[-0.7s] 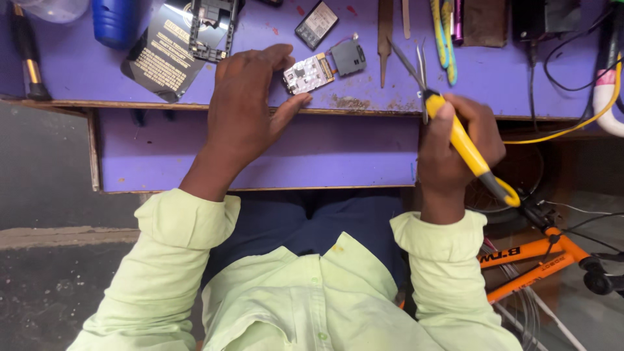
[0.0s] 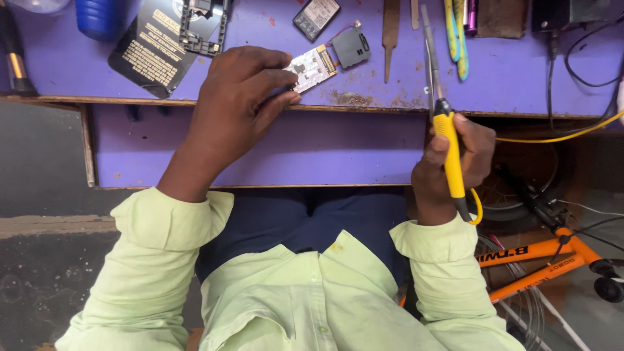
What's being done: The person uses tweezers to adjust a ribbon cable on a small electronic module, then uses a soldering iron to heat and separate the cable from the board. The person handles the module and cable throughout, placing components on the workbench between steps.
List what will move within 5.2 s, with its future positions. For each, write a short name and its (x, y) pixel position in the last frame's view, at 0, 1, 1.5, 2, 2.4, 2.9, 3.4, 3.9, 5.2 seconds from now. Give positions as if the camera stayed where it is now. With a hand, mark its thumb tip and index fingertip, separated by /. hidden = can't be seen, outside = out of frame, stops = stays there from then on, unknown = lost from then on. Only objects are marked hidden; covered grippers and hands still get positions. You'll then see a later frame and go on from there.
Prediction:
yellow soldering iron: (444, 122) (444, 126) (435, 132) (423, 157) (421, 173) (424, 178) (479, 158) (474, 155) (468, 143)
small circuit board with attached black speaker: (311, 69) (315, 72) (316, 78) (315, 80) (313, 82) (321, 73) (330, 71) (328, 84) (328, 84)
flat metal file: (391, 27) (391, 27) (391, 27) (391, 27) (391, 27) (391, 27) (391, 27) outside (321, 100)
left hand: (295, 100)/(291, 81) (295, 94)/(284, 97) (302, 108)/(294, 95) (299, 111)/(291, 105) (294, 111)/(291, 109) (306, 108)/(303, 102) (334, 96)/(326, 79) outside (276, 98)/(283, 79)
right hand: (437, 144)/(460, 120) (419, 159)/(458, 128) (421, 158)/(454, 131) (416, 179)/(443, 152) (429, 195)/(445, 169) (433, 196)/(447, 174) (474, 189)/(497, 158) (465, 185)/(488, 150) (466, 171)/(477, 134)

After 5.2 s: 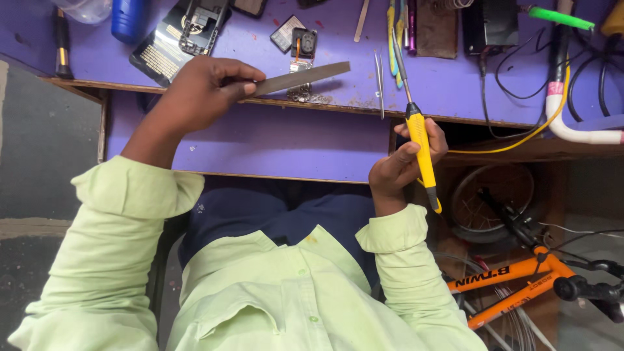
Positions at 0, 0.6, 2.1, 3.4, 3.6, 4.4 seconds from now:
yellow soldering iron: (416, 127) (415, 126) (414, 121) (433, 128) (442, 138) (439, 107)
metal tweezers: (379, 83) (379, 83) (379, 83) (381, 99) (358, 95) (254, 78)
left hand: (256, 88)/(263, 75) (290, 39)/(282, 28) unknown
right hand: (415, 148)/(425, 121) (414, 146)/(424, 120) (409, 146)/(425, 117) (412, 151)/(438, 134) (417, 163)/(446, 145) (469, 128)/(458, 107)

